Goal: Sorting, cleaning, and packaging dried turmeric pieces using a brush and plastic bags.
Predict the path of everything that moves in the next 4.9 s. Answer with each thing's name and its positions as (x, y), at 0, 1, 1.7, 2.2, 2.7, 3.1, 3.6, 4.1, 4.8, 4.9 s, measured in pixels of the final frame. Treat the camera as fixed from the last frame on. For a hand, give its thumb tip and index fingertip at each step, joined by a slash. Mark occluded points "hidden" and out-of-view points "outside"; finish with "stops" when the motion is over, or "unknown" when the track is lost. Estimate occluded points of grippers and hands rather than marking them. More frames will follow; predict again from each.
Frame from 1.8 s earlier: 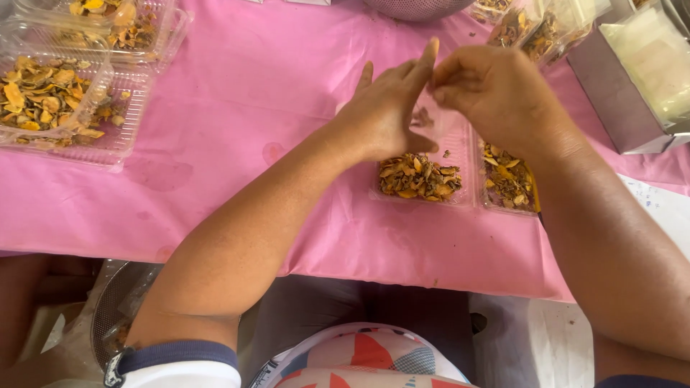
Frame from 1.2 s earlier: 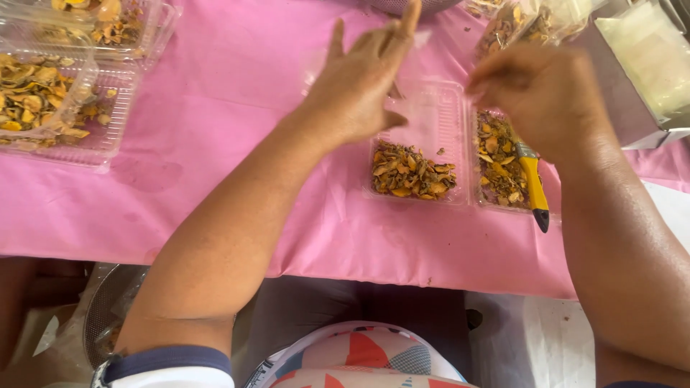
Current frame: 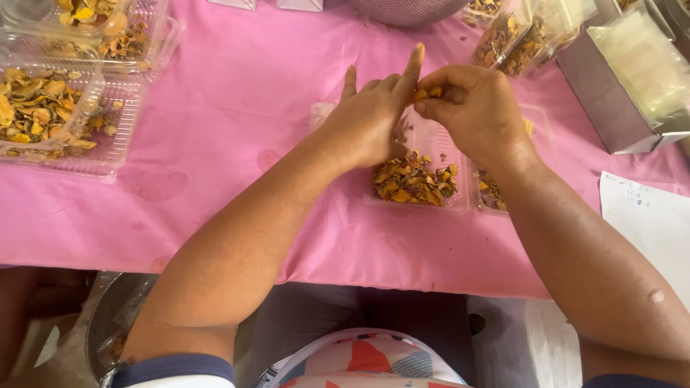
clear plastic zip bag: (397, 124) (408, 91) (371, 73) (336, 89) (346, 97) (355, 104) (371, 106) (403, 104) (374, 63) (365, 60)
bunch of dried turmeric pieces: (414, 180) (414, 180) (414, 180) (402, 177) (433, 137) (441, 107) (431, 98) (414, 89) (376, 71) (365, 64)
left hand: (405, 155)/(417, 46) (436, 136)/(421, 3) (396, 118)/(398, 19) (362, 129)/(388, 55) (379, 143)/(397, 69) (386, 146)/(405, 69) (394, 141)/(408, 68) (429, 136)/(421, 60) (398, 32)/(369, 64) (387, 12)/(341, 35)
right hand: (416, 109)/(415, 92) (425, 96)/(416, 89) (446, 71)/(441, 67) (408, 178)/(378, 167) (437, 143)/(424, 131) (454, 107)/(434, 94) (429, 103)/(419, 90) (438, 78)/(427, 75) (430, 106)/(420, 92) (412, 140)/(411, 118)

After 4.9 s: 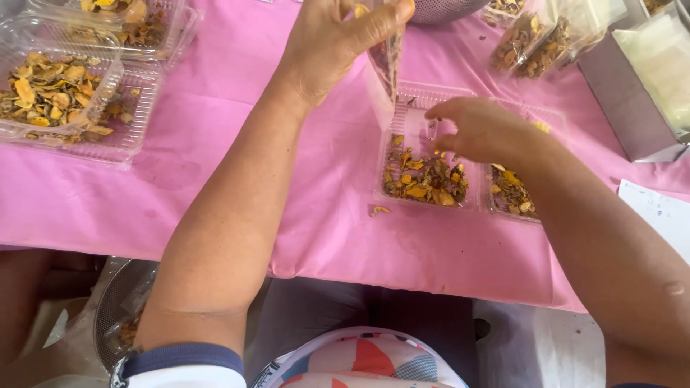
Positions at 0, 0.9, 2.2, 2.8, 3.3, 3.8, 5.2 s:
clear plastic zip bag: (386, 56) (387, 49) (397, 58) (397, 63) (397, 66) (391, 68) (406, 79)
bunch of dried turmeric pieces: (386, 59) (380, 47) hidden hidden hidden hidden hidden
left hand: (411, 7)/(363, 30) (423, 57)/(404, 2) (415, 93)/outside (410, 98)/outside (407, 101)/(413, 2) (402, 116)/(420, 13) (405, 134)/(429, 33)
right hand: (426, 140)/(426, 117) (420, 138)/(412, 116) (413, 149)/(410, 136) (401, 174)/(390, 168) (383, 208)/(378, 210) (440, 170)/(428, 162) (450, 150)/(434, 134)

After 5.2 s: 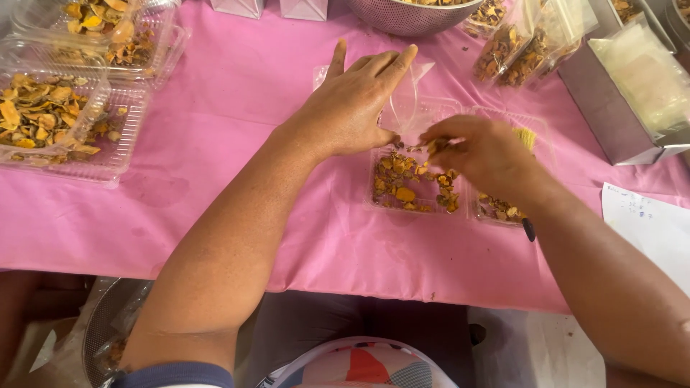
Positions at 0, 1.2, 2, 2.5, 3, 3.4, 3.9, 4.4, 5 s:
clear plastic zip bag: (390, 91) (414, 82) (379, 84) (415, 72) (420, 87) (399, 58) (375, 94) (376, 105) (380, 109)
bunch of dried turmeric pieces: hidden (408, 95) (377, 92) (419, 99) (422, 121) (368, 76) hidden hidden hidden
left hand: (392, 144)/(410, 46) (439, 104)/(419, 27) (354, 12)/(367, 14) (428, 62)/outside (438, 77)/(434, 22) (413, 95)/(398, 30) (380, 131)/(397, 52) (375, 140)/(403, 66) (376, 147)/(408, 71)
right hand: (436, 159)/(420, 143) (497, 40)/(497, 17) (403, 182)/(394, 141) (382, 149)/(398, 67) (386, 160)/(396, 122) (401, 195)/(392, 126) (404, 186)/(388, 167) (412, 192)/(385, 190) (424, 184)/(405, 185)

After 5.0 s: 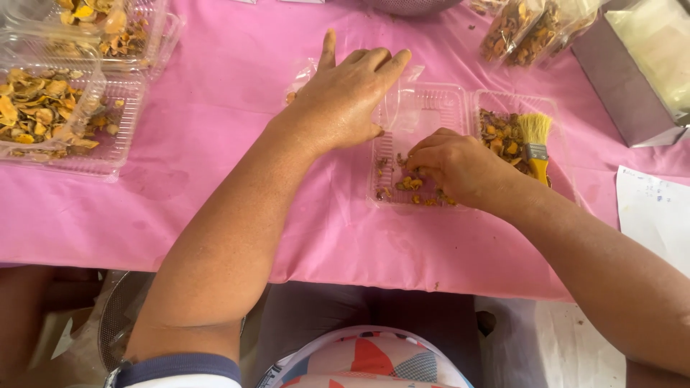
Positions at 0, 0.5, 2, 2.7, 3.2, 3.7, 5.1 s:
clear plastic zip bag: (377, 95) (390, 104) (388, 67) (410, 82) (416, 74) (416, 62) (399, 61)
bunch of dried turmeric pieces: hidden hidden (380, 98) (400, 95) (406, 88) (404, 71) (389, 64)
left hand: (375, 135)/(406, 53) (395, 144)/(421, 59) (425, 71)/(406, 6) (418, 122)/(436, 21) (439, 108)/outside (433, 98)/(420, 2) (420, 82)/(389, 86)
right hand: (425, 172)/(405, 173) (425, 100)/(422, 81) (433, 175)/(416, 177) (457, 49)/(475, 32) (452, 37)/(444, 28) (487, 35)/(488, 29) (385, 174)/(366, 167)

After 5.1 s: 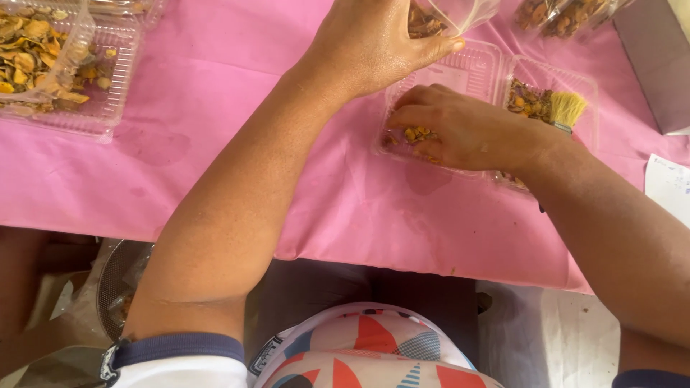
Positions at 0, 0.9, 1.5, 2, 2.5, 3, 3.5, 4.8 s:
clear plastic zip bag: (437, 19) (438, 17) (436, 22) (436, 24) (445, 19) (452, 22) (450, 15) (439, 9)
bunch of dried turmeric pieces: (424, 23) (421, 25) (421, 30) (422, 41) (429, 39) (437, 41) (437, 31) (425, 20)
left hand: (458, 46)/(421, 49) (445, 46)/(407, 35) (442, 51)/(415, 8) (438, 65)/outside (451, 69)/outside (471, 69)/outside (476, 53)/outside (459, 46)/outside
right hand: (406, 150)/(384, 141) (400, 157)/(383, 153) (438, 147)/(407, 119) (441, 147)/(416, 148) (463, 106)/(454, 81) outside outside (439, 144)/(409, 147)

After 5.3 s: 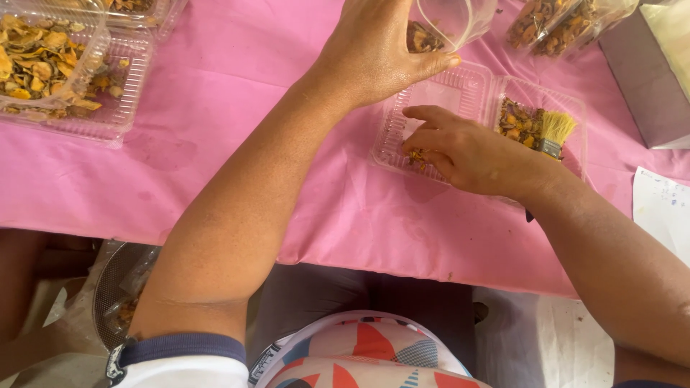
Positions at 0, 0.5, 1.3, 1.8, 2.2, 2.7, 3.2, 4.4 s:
left hand: (452, 64)/outside (453, 65)/outside (450, 66)/outside (450, 67)/outside (451, 68)/outside (441, 63)/outside (430, 78)/outside (468, 60)/outside
right hand: (436, 155)/(407, 159) (419, 159)/(409, 146) (437, 151)/(410, 147) (444, 166)/(405, 149) (443, 159)/(405, 152) (463, 171)/(407, 157) (434, 164)/(418, 166) unknown

